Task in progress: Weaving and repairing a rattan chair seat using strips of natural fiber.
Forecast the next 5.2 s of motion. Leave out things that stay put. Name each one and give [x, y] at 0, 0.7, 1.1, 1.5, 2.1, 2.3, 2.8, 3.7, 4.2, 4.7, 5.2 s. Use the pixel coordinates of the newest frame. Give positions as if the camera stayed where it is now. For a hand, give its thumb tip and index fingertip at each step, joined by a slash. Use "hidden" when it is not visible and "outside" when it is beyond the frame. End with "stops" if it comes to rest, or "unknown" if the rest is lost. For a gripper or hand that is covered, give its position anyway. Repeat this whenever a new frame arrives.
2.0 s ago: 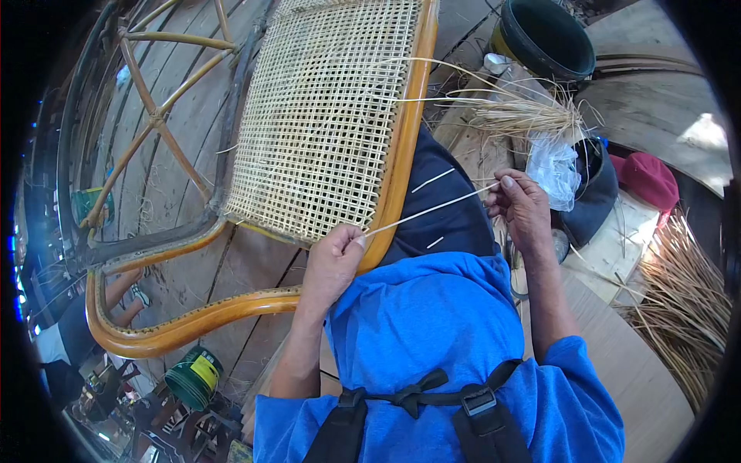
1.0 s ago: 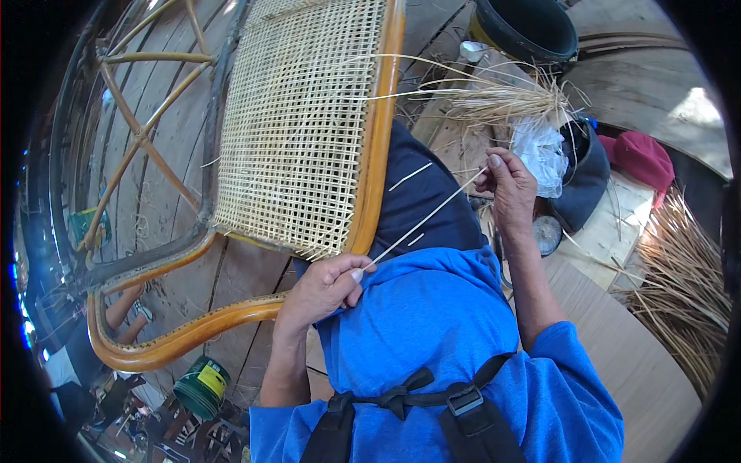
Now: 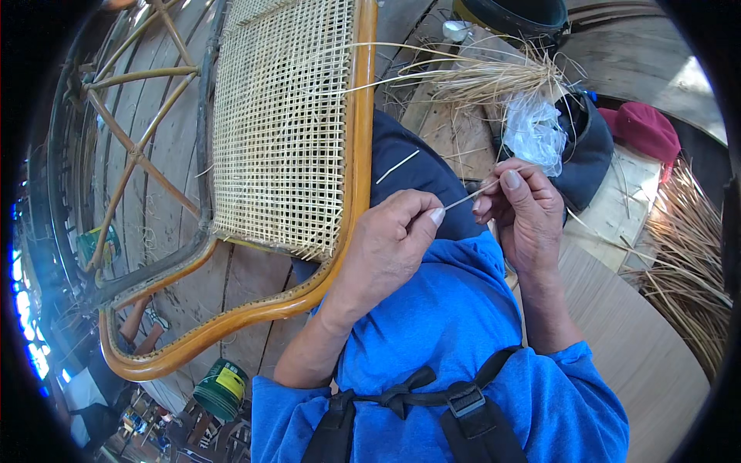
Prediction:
long thin rattan strip: [465, 198] [470, 197] [479, 185] [452, 194] [466, 205] [455, 212] [480, 193] [407, 193] [423, 171] [442, 161] [456, 153]
black-handled metal scissors: [501, 229] [501, 229] [501, 229] [501, 229] [501, 229] hidden hidden [507, 202] [517, 219] [464, 130] [508, 233]
left hand: [437, 216]/[435, 212] [443, 214]/[445, 219] [388, 211]/[390, 214] [407, 235]/[414, 237] [414, 245]/[419, 241] [414, 240]/[415, 237] [408, 255]/[412, 260] [380, 232]/[382, 232] [372, 241]/[379, 231] [333, 132]/[334, 125] [463, 153]/[466, 148]
right hand: [513, 173]/[497, 168] [516, 167]/[500, 162] [577, 145]/[565, 138] [553, 152]/[540, 142] [450, 216]/[438, 220] [456, 210]/[442, 216] [469, 199]/[458, 210] [495, 218]/[509, 190] [514, 234]/[523, 204] [438, 170]/[452, 150] [505, 242]/[515, 239]

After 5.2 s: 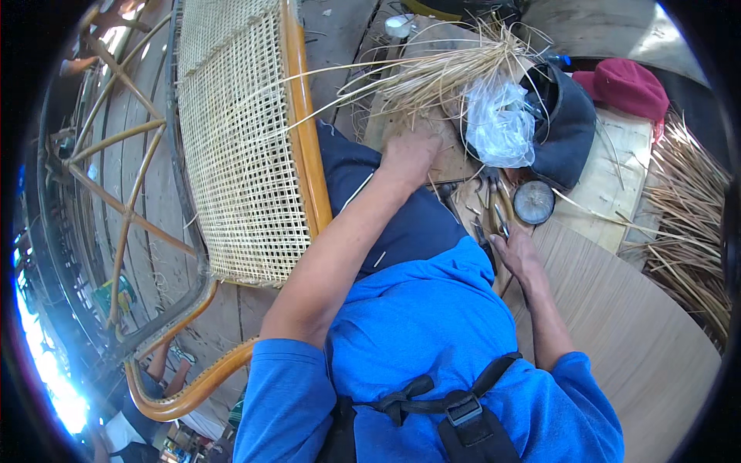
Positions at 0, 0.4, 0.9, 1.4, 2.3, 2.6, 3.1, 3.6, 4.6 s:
long thin rattan strip: [421, 159] [432, 150] [422, 162] [420, 162] [387, 174] [443, 171] [414, 216] [401, 221] hidden
black-handled metal scissors: [496, 226] [501, 228] [492, 228] [443, 193] [477, 217] stops
left hand: [429, 156]/[433, 149] [429, 159]/[407, 160] [423, 167]/[416, 173] [406, 192]/[403, 194] [387, 177]/[393, 181] [440, 176]/[435, 184] [408, 232]/[400, 235] [395, 240]/[399, 242] unknown
right hand: [493, 237]/[504, 230] [487, 220]/[499, 218] [475, 219]/[483, 216] [429, 200]/[440, 197] [439, 160]/[442, 159] [464, 185]/[458, 180] [422, 204]/[416, 204] [416, 194]/[408, 189] [473, 182]/[477, 178]

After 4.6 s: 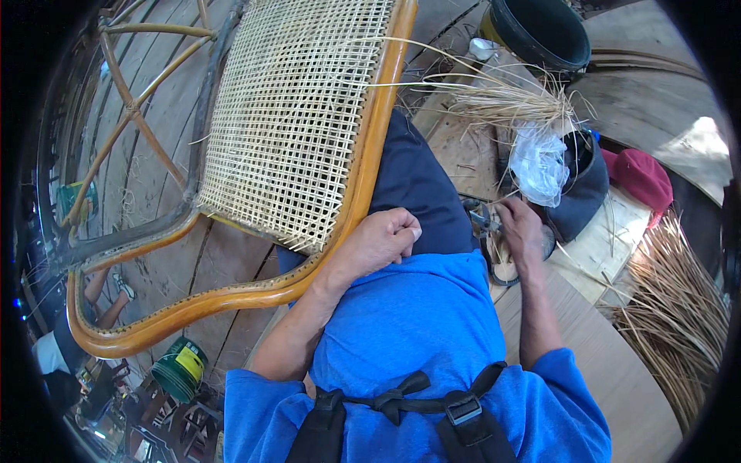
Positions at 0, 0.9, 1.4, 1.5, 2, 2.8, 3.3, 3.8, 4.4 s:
long thin rattan strip: hidden [468, 204] [474, 217] [438, 223] [415, 180] [438, 195] [464, 167] [398, 208] [422, 203]
small knife with dark handle: hidden hidden hidden hidden hidden hidden [454, 223] [354, 248] [339, 238]
right hand: [499, 205]/[500, 203] [483, 190]/[478, 186] [528, 190]/[522, 185] [562, 204]/[558, 198] [473, 263]/[475, 262] [484, 254]/[483, 249] [481, 211]/[478, 197] [407, 193]/[401, 193] [404, 217]/[395, 213]

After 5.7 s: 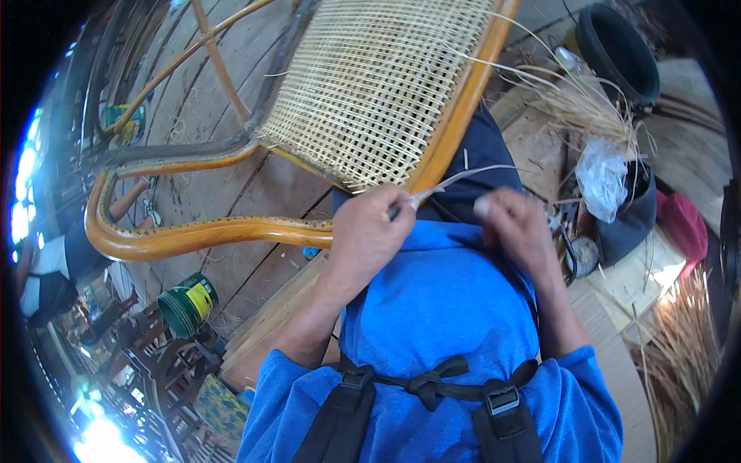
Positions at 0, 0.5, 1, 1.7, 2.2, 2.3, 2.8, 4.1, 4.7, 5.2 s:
long thin rattan strip: [465, 174] [446, 139] [439, 140] [431, 148] [432, 149] [431, 147] [429, 144] [390, 149] [413, 148] [412, 148]
small knife with dark handle: [399, 208] [329, 162] [332, 167] [394, 159] [326, 154] [340, 141] [338, 134] [378, 132] [324, 129] [354, 116]
left hand: [417, 209]/[411, 209] [334, 171]/[329, 170] [330, 177]/[326, 186] [388, 165]/[381, 171] [383, 148]/[382, 152] [393, 146]/[392, 148] [396, 141]/[394, 140] [382, 156]/[365, 151] [377, 140]/[377, 141] [392, 143]/[393, 143]
right hand: [482, 211]/[481, 206] [451, 141]/[458, 141] [442, 138]/[454, 136] [448, 141]/[452, 136] [449, 144]/[458, 147] [450, 144]/[457, 147] [440, 143]/[452, 142] [394, 149]/[395, 142] [431, 155]/[436, 156] [438, 156]/[442, 153]

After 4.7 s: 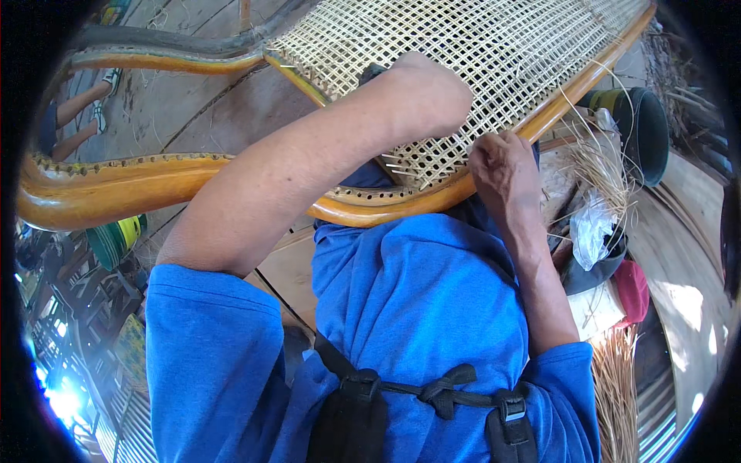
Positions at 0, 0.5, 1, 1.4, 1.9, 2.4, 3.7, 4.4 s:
long thin rattan strip: [465, 141] [464, 140] [463, 138] [450, 133] [455, 135] [486, 145] [457, 141] [454, 142]
small knife with dark handle: [374, 74] [419, 77] [371, 60] [345, 63] [299, 64] [297, 64] [358, 83] [368, 75]
left hand: [437, 117]/[430, 116] [452, 129]/[447, 126] [439, 116]/[429, 106] [418, 102]/[408, 93] [370, 93]/[370, 91] [366, 92]/[366, 90] [420, 121]/[414, 120] [430, 122]/[425, 114]
right hand: [476, 155]/[480, 158] [480, 157]/[485, 156] [483, 152]/[487, 146] [478, 146]/[472, 136] [494, 160]/[508, 170] [513, 154]/[519, 159] [468, 149]/[474, 150] [464, 145]/[470, 148]

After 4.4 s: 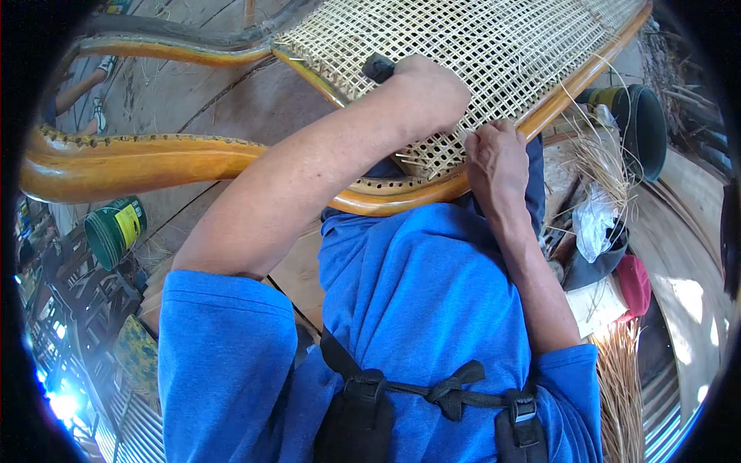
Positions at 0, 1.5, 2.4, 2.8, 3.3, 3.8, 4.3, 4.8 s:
long thin rattan strip: [462, 134] [434, 115] hidden hidden [458, 120] [453, 123] [487, 136] [486, 138]
small knife with dark handle: [380, 68] [313, 46] [367, 62] [365, 53] [420, 97] [422, 102] [407, 100] [408, 102]
left hand: [439, 114]/[434, 107] [383, 87]/[376, 81] [414, 109]/[416, 103] [413, 110]/[410, 101] [404, 115]/[396, 98] [398, 113]/[391, 109] [407, 122]/[375, 112] [400, 121]/[376, 115]
right hand: [472, 138]/[477, 141] [452, 117]/[454, 114] [449, 130]/[459, 138] [442, 132]/[452, 127] [479, 125]/[480, 118] [467, 128]/[470, 124] [507, 136]/[510, 135] [503, 140]/[509, 140]

